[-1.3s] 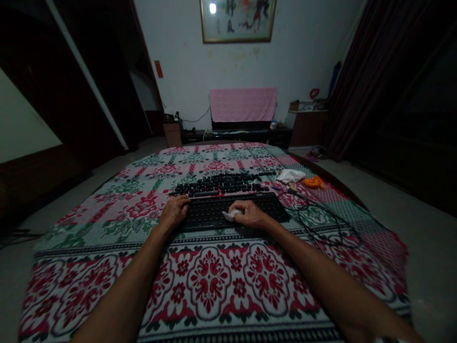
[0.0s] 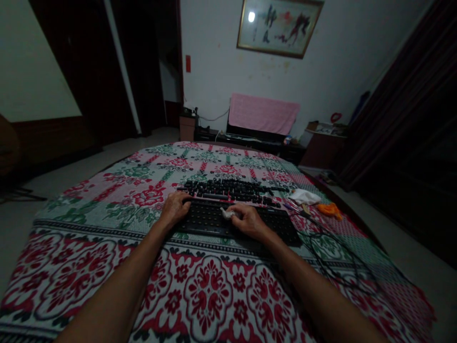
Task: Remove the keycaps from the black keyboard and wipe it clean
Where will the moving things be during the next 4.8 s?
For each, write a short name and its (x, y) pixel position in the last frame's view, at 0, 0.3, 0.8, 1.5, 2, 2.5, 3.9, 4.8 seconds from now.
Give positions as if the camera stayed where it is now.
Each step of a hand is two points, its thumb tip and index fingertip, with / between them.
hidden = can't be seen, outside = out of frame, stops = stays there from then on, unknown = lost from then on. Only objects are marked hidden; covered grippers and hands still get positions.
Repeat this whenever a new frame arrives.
small crumpled white wipe: (228, 214) (221, 215) (239, 205) (235, 212) (250, 207) (239, 212) (243, 220) (247, 218)
right hand: (234, 218)/(227, 215) (226, 218)/(219, 215) (243, 210)/(238, 208) (241, 214)/(235, 213) (251, 210)/(247, 209) (242, 214)/(237, 212) (247, 220)/(243, 221) (251, 219)/(247, 219)

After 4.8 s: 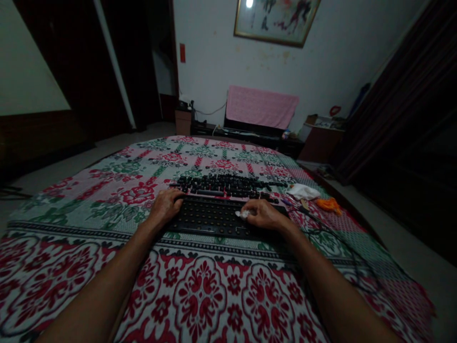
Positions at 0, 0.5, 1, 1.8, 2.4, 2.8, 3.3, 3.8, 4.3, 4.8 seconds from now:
small crumpled white wipe: (243, 214) (246, 218) (228, 218) (242, 216) (237, 219) (234, 217) (235, 219) (236, 218) (240, 222) (250, 218)
right hand: (247, 216)/(243, 216) (251, 221)/(246, 222) (238, 220)/(227, 220) (243, 217)/(240, 219) (243, 222)/(235, 222) (240, 219)/(232, 219) (238, 220)/(231, 221) (238, 221)/(232, 221) (240, 227)/(234, 228) (250, 221)/(245, 222)

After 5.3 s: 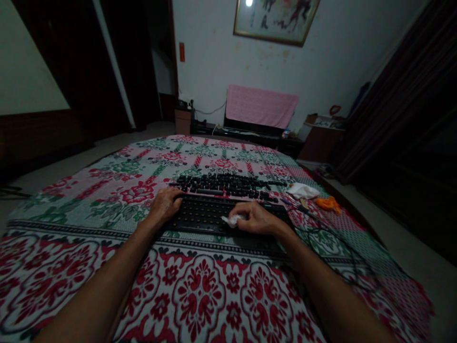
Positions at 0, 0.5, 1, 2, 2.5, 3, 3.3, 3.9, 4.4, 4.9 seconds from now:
small crumpled white wipe: (232, 220) (219, 228) (221, 208) (199, 204) (205, 202) (212, 200) (217, 202) (239, 187) (217, 196) (216, 201)
left hand: (180, 199)/(185, 194) (180, 198)/(185, 195) (180, 199)/(185, 195) (168, 198)/(175, 192) (168, 198)/(175, 192) (171, 199)/(179, 193) stops
right hand: (238, 223)/(229, 223) (229, 229)/(218, 229) (230, 211)/(219, 209) (201, 203)/(198, 202) (208, 202)/(205, 202) (218, 204)/(210, 200) (219, 202)/(216, 202) (236, 188)/(233, 188) (223, 200)/(216, 197) (220, 203)/(215, 200)

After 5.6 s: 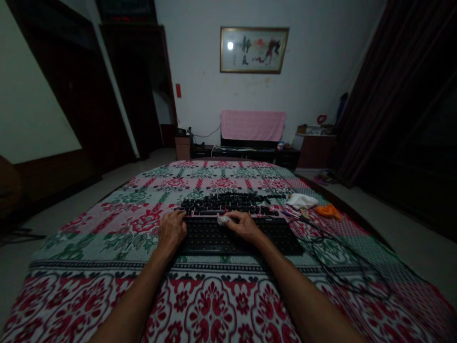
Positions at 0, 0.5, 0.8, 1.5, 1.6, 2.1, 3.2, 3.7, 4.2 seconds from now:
small crumpled white wipe: (223, 219) (215, 222) (212, 228) (218, 224) (218, 225) (217, 228) (206, 230) (209, 224) (212, 219)
left hand: (183, 220)/(187, 214) (214, 225)/(217, 222) (207, 229)/(210, 225) (214, 225)/(216, 222) (212, 224)/(214, 223) (212, 226)/(214, 226) (199, 229)/(202, 226) (203, 225)/(203, 224) (206, 220)/(209, 218)
right hand: (226, 221)/(222, 219) (219, 223)/(215, 221) (233, 223)/(228, 222) (225, 228)/(222, 224) (225, 229)/(221, 223) (225, 229)/(221, 223) (221, 254)/(219, 223) (218, 246)/(219, 223) (218, 246)/(220, 221)

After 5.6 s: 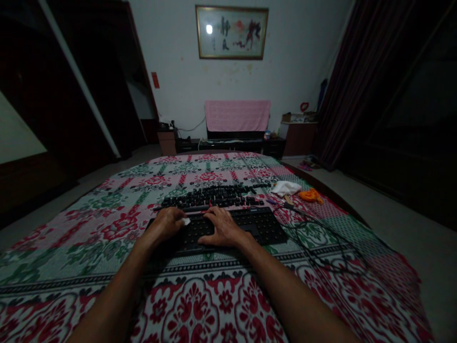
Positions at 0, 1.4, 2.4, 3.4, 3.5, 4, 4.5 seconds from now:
small crumpled white wipe: (186, 221) (194, 215) hidden (187, 212) (190, 214) (183, 215) (171, 215)
left hand: (187, 220)/(187, 219) (189, 215)/(196, 217) (196, 216)/(204, 215) (182, 213)/(189, 210) (183, 214)/(190, 212) (176, 215)/(185, 213) (163, 218)/(171, 213)
right hand: (200, 244)/(202, 218) (206, 233)/(209, 216) (209, 227)/(210, 214) stops

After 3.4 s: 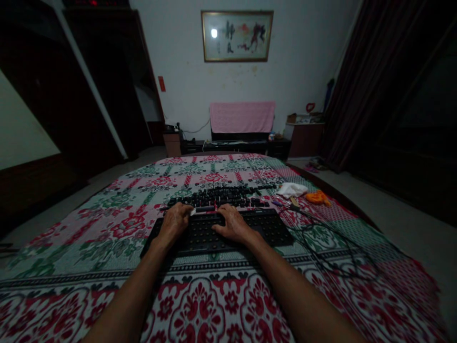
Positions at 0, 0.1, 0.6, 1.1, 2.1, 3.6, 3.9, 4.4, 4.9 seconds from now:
small crumpled white wipe: (193, 212) (196, 214) (189, 215) (177, 214) (180, 218) (188, 215) (184, 210) (188, 213) (189, 214)
left hand: (188, 213)/(195, 210) (189, 213)/(196, 212) (182, 214)/(190, 213) (169, 217)/(177, 213) (174, 218)/(181, 215) (183, 217)/(189, 213) (182, 213)/(186, 210) (185, 214)/(189, 212) (186, 216)/(191, 213)

